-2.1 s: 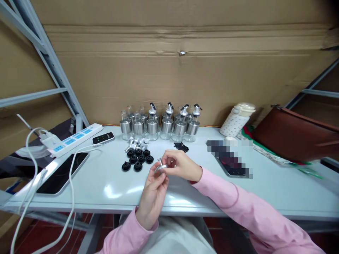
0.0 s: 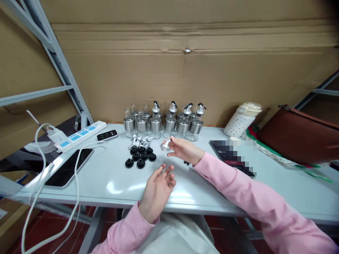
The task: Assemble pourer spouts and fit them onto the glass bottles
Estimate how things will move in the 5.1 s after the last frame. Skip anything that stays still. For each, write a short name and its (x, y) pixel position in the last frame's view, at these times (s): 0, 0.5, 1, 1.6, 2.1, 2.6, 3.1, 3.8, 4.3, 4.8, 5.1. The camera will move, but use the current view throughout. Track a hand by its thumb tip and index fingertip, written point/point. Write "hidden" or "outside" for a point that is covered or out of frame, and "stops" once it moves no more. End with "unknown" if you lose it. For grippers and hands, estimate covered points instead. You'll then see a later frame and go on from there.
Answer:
silver pourer spout: (166, 145) (150, 139) (155, 150) (171, 156) (171, 157) (168, 156) (168, 155) (162, 163) (163, 163) (166, 160) (162, 161)
small black spout cap: (170, 140) (154, 133) (157, 143) (173, 147) (174, 147) (175, 149) hidden hidden hidden hidden hidden
round black stopper: (152, 157) (152, 157) (152, 157) (162, 163) (161, 164) (165, 166) (165, 164) (158, 166) (159, 165) (164, 164) (162, 164)
left hand: (164, 167)/(165, 166) (165, 168)/(165, 167) (163, 168)/(165, 167) (159, 165)/(163, 163) (158, 165)/(160, 161) (161, 164)/(167, 166) (161, 165)/(167, 167) (157, 163)/(160, 164) (156, 163)/(160, 162) (165, 171)/(161, 167) (159, 168)/(159, 169)
right hand: (168, 136)/(165, 143) (153, 131)/(152, 135) (155, 140)/(154, 146) (170, 143)/(169, 151) (173, 145)/(168, 153) (176, 145)/(167, 150) (176, 148)/(168, 152) (168, 161)/(161, 160) (170, 160)/(162, 159) (169, 159)/(170, 166) (167, 163)/(170, 171)

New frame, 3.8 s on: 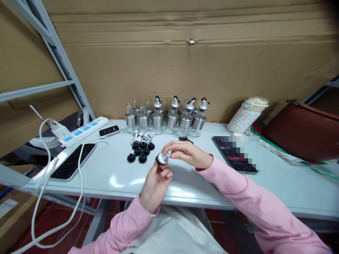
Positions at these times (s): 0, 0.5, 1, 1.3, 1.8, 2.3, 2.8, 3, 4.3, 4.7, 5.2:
round black stopper: (160, 161) (161, 160) (166, 159) (164, 159) (163, 157) (164, 159) (166, 164) (165, 165) (163, 160) stops
left hand: (159, 158)/(162, 159) (158, 158)/(162, 157) (167, 166)/(163, 162) (161, 162)/(161, 163) (161, 163)/(161, 165) (162, 166)/(160, 169) (162, 169)/(156, 174) (162, 171)/(154, 175) (165, 166)/(166, 157) stops
right hand: (170, 156)/(163, 155) (172, 154)/(164, 154) (171, 153)/(172, 161) (169, 158)/(172, 165) (166, 163)/(162, 154) (169, 165)/(163, 155) (170, 169)/(165, 161) (169, 171)/(167, 163) (166, 165)/(166, 158) (166, 165)/(163, 157) (165, 165)/(163, 156)

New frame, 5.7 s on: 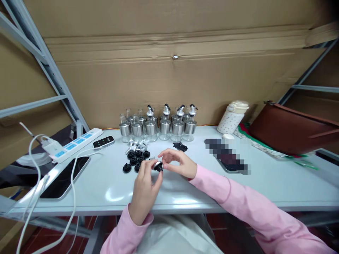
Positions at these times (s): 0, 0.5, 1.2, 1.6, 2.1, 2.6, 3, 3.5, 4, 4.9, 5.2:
silver pourer spout: (157, 164) (157, 165) (160, 166) (162, 166) (163, 170) (162, 168) (164, 169) (164, 170) (164, 171) hidden hidden
small black spout cap: hidden hidden (156, 159) (158, 158) (163, 161) (163, 159) (165, 159) (164, 160) (165, 162) hidden hidden
round black stopper: (159, 167) (160, 170) (162, 173) (162, 172) (161, 176) (160, 174) (160, 174) (160, 176) (160, 177) hidden hidden
black spout lever: hidden hidden hidden (186, 147) (183, 144) (171, 162) (171, 163) (169, 164) (168, 167) hidden hidden
left hand: (159, 171)/(159, 162) (160, 174)/(162, 163) (160, 175)/(165, 166) (161, 175)/(166, 167) (164, 176)/(166, 171) (163, 175)/(159, 158) (164, 176)/(158, 157) (163, 178)/(157, 159) (164, 179)/(159, 161) (162, 178)/(154, 162) (164, 179)/(156, 161)
right hand: (162, 167)/(159, 158) (164, 161)/(161, 154) (185, 143)/(188, 144) (186, 146)/(189, 147) (181, 143)/(185, 144) (165, 158)/(166, 158) (166, 160)/(164, 159) (175, 176)/(165, 161) (174, 181)/(167, 162) (131, 122)/(134, 120) (130, 126)/(133, 121)

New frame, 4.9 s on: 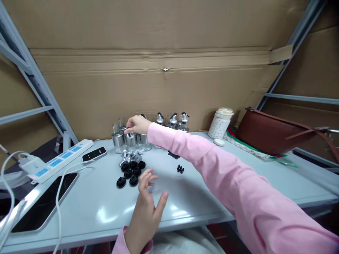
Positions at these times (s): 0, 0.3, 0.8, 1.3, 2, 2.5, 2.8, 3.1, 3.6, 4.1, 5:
silver pourer spout: hidden hidden (156, 136) (167, 155) (167, 149) (164, 152) (164, 155) (159, 152) (131, 117) (127, 124) (127, 124)
round black stopper: hidden hidden hidden hidden (166, 155) (164, 157) (164, 160) (159, 157) hidden hidden hidden
black spout lever: hidden hidden hidden (172, 149) (168, 142) (168, 146) (167, 149) (161, 146) (129, 113) (126, 121) (126, 119)
glass bottle with steel sleeve: (131, 140) (131, 140) (143, 139) (161, 180) (163, 182) (162, 183) (162, 184) (159, 181) (132, 133) (131, 140) (130, 141)
left hand: (160, 191)/(151, 174) (161, 191)/(153, 173) (141, 178)/(149, 175) (154, 181)/(165, 182) (155, 181)/(164, 181) (154, 181)/(165, 181) (154, 182)/(164, 182) (148, 181)/(160, 179) (151, 181)/(160, 180) stops
right hand: (125, 132)/(128, 129) (124, 136)/(127, 131) (148, 131)/(154, 128) (165, 150)/(167, 148) (161, 137)/(165, 139) (162, 141)/(162, 142) (160, 148)/(161, 147) (154, 143)/(155, 143) (126, 106)/(132, 111) (124, 117)/(128, 121) (139, 154)/(141, 154)

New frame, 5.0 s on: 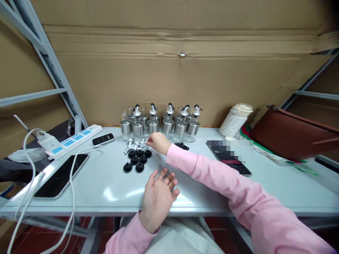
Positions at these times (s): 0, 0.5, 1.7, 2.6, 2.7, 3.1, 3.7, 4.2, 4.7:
silver pourer spout: (144, 142) (146, 142) (166, 169) (168, 170) (169, 170) (169, 169) (170, 169) (170, 169) (156, 151)
small black spout cap: hidden hidden (186, 160) (171, 155) (171, 157) (173, 158) (174, 159) (175, 161) (159, 145)
left hand: (159, 170)/(166, 171) (159, 169)/(166, 170) (163, 170)/(167, 172) (164, 170)/(169, 173) (164, 170)/(171, 172) (164, 171)/(169, 173) (167, 169)/(172, 173) (167, 170)/(173, 173) (163, 170)/(168, 172)
right hand: (146, 143)/(147, 144) (149, 144)/(151, 144) (189, 164)/(188, 162) (172, 155)/(168, 155) (172, 156)/(168, 157) (174, 155)/(172, 157) (176, 158)/(173, 159) (176, 157)/(166, 165) (156, 140)/(154, 148)

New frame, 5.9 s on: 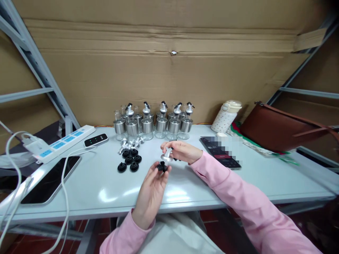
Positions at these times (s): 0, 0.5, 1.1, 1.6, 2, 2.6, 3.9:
silver pourer spout: (167, 156) (163, 157) (166, 159) (167, 166) (167, 169) (166, 170) (160, 163)
left hand: (158, 169)/(158, 164) (157, 168)/(156, 163) (157, 168)/(161, 163) (154, 166)/(161, 161) (156, 168)/(161, 160) (157, 172)/(148, 166) (158, 173)/(159, 160)
right hand: (172, 144)/(165, 152) (170, 148)/(162, 152) (174, 153)/(163, 155) (176, 168)/(166, 162) (177, 172)/(170, 166) (173, 170)/(168, 164) (162, 170)/(157, 162)

